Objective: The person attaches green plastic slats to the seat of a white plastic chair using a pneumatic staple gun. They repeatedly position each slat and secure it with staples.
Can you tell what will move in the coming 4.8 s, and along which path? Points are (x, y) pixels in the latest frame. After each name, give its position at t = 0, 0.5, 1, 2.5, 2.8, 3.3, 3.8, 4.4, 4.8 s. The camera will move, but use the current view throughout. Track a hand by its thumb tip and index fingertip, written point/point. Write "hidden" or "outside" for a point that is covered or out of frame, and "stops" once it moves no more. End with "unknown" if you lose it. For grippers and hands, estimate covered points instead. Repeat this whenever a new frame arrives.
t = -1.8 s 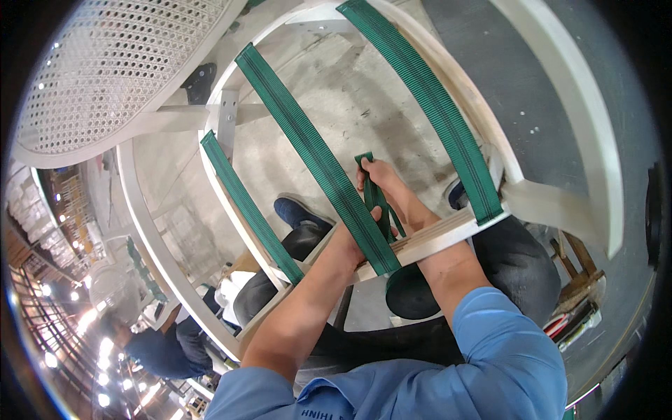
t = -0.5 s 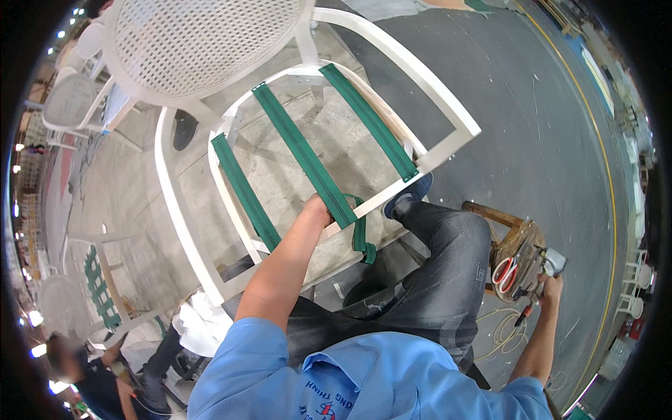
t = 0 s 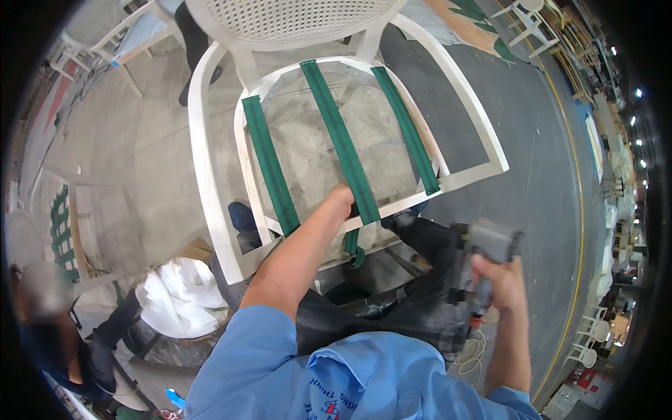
gray pneumatic staple gun: (485, 262) (306, 238) (313, 240) (397, 361) (531, 408) (540, 406) (459, 356) (348, 242) (334, 255)
green webbing strap: (342, 142) (343, 135) (346, 136) (346, 138) (343, 141) (338, 146) (333, 137) (335, 133) (333, 132)
left hand: (365, 187)/(367, 190) (371, 188)/(371, 191) (373, 188)/(373, 191) (376, 197)/(374, 203) (357, 196)/(349, 197) (382, 234)/(376, 227) (356, 187)/(362, 193) (358, 182)/(365, 187) (355, 180)/(364, 186)
right hand: (474, 261)/(482, 229) (387, 234)/(393, 231) (387, 233)/(392, 233) (428, 257)/(436, 222) (457, 270)/(464, 239) (454, 282)/(460, 247) (410, 250)/(412, 246) (386, 227)/(391, 227) (381, 229)/(387, 224)

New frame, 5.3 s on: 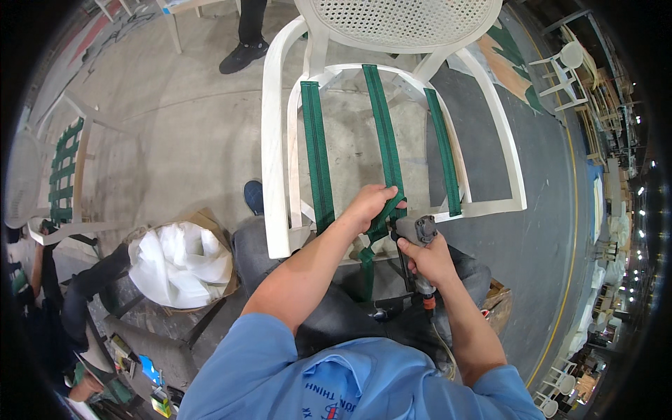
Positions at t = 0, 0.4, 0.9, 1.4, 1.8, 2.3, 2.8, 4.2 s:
gray pneumatic staple gun: (418, 246) (517, 282) (522, 346) (504, 336) (506, 332) (504, 338) stops
red-and-white handled scissors: (480, 319) (480, 319) (480, 319) (480, 319) (480, 319) (481, 325) (464, 264) (516, 292)
green webbing strap: (386, 139) (388, 141) (401, 156) (404, 160) (399, 150) (403, 162) (398, 161) (414, 172)
left hand: (396, 188)/(401, 196) (402, 202)/(396, 206) (389, 226)/(377, 223) (393, 225)/(381, 221) (388, 222)/(387, 226) (383, 200)/(389, 200) (386, 199)/(392, 195) (381, 210)/(386, 208)
right hand: (400, 242)/(405, 240) (496, 265)/(492, 264) (512, 328)/(508, 332) (502, 319)/(494, 324) (500, 323)/(505, 328) (474, 317)/(478, 311) (453, 273)/(464, 248) (501, 289)/(515, 281)

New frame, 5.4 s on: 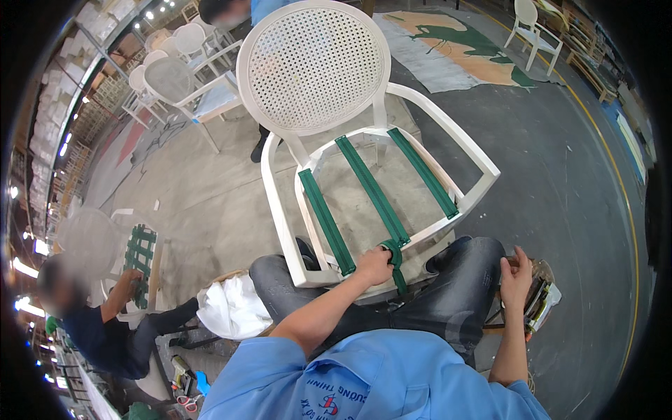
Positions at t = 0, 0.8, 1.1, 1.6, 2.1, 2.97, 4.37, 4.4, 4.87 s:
long green webbing strap: (396, 265) (372, 231) (391, 226) (376, 238) (380, 239) (352, 230) (357, 212) stops
left hand: (391, 266)/(388, 259) (367, 214)/(366, 212) (386, 253)/(387, 250) (365, 228)/(367, 230) (371, 227)/(374, 227) (334, 218)/(329, 210) (335, 176)/(325, 163) stops
right hand: (505, 260)/(515, 248) (380, 270)/(379, 269) (390, 219)/(384, 218) (381, 230)/(379, 225) (388, 226)/(385, 218) (358, 206)/(355, 201) (329, 159)/(332, 157) (329, 158)/(332, 157) (339, 163)/(331, 156)

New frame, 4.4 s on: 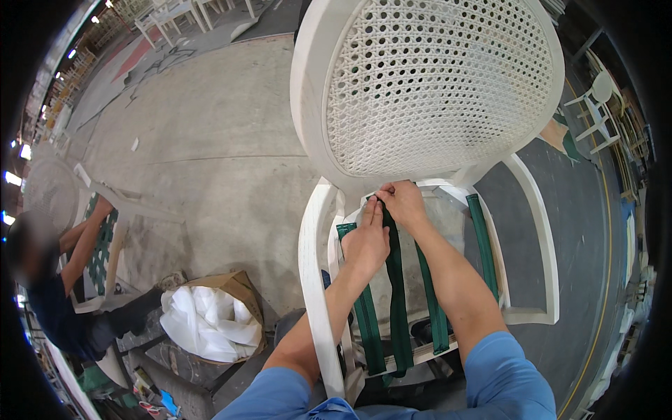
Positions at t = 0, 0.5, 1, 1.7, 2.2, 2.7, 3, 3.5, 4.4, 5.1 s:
gray pneumatic staple gun: hidden hidden hidden (512, 411) (510, 406) (551, 401) (492, 309) (400, 221) stops
left hand: (386, 230)/(377, 204) (384, 228)/(376, 203) (384, 228)/(376, 202) (383, 225)/(375, 197) (381, 224)/(374, 195) (383, 227)/(373, 198) (388, 227)/(377, 198) (382, 230)/(379, 200) (394, 251)/(392, 241) (394, 245)/(392, 240)
right hand: (381, 193)/(385, 190) (396, 212)/(389, 198) (390, 210)/(385, 195) (527, 393)/(527, 397) (502, 406)/(504, 405) (567, 375)/(568, 374) (503, 276)/(505, 263) (398, 210)/(403, 210) (398, 211)/(401, 216) (390, 212)/(394, 215)

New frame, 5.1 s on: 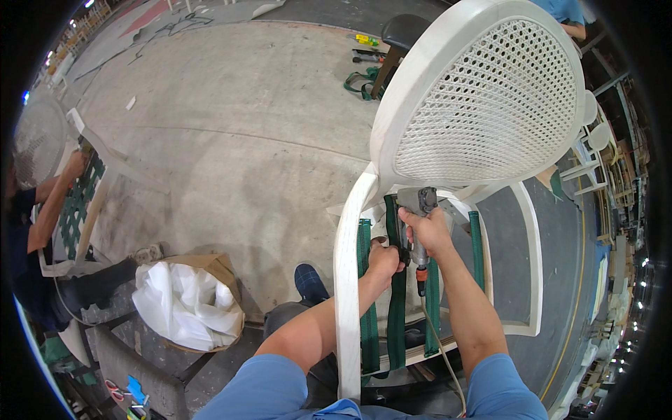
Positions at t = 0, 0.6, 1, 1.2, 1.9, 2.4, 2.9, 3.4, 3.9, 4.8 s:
white cane-back armchair: (441, 184) (441, 184) (441, 184) (441, 184) (441, 184) (441, 184) (441, 184) (449, 209) (455, 193) (450, 186)
gray pneumatic staple gun: (422, 218) (416, 218) (417, 217) (418, 216) (525, 338) outside (485, 415) (477, 404) (479, 406) (481, 414)
long green webbing strap: (397, 286) (394, 286) (393, 285) (394, 286) (409, 287) (413, 307) (421, 303) (421, 303) (421, 303) (395, 252)
left hand: (393, 246)/(391, 241) (395, 250)/(397, 246) (394, 249)/(396, 247) (394, 249)/(397, 246) (411, 242)/(407, 247) (412, 269)/(415, 270) (380, 321)/(385, 306) (318, 310)/(342, 306) (343, 282)/(339, 282) (390, 312)/(376, 302)
right hand: (400, 213)/(403, 216) (393, 211)/(397, 215) (395, 212)/(400, 219) (399, 211)/(404, 218) (523, 327)/(524, 318) outside (495, 404)/(488, 401) (481, 400)/(478, 403) (479, 403)/(476, 407) (513, 387)/(523, 381)

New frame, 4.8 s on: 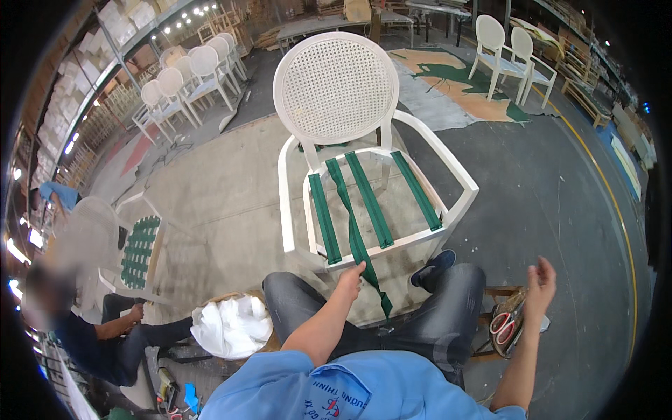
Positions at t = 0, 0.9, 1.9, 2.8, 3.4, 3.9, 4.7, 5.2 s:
long green webbing strap: (352, 220) (350, 225) (361, 221) (355, 218) (354, 214) (346, 219) (344, 232) (344, 235)
left hand: (367, 261)/(362, 265) (384, 325)/(378, 329) (367, 261)/(382, 269) (364, 260)/(372, 270) (364, 255)/(370, 267) (360, 262)/(367, 271) (358, 273)/(366, 275) (356, 262)/(364, 261)
right hand: (531, 269)/(539, 258) (359, 269)/(357, 276) (372, 281)/(372, 291) (371, 275)/(367, 280) (377, 268)/(366, 270) (371, 248)/(358, 251) (377, 256)/(362, 259) (377, 254)/(363, 257)

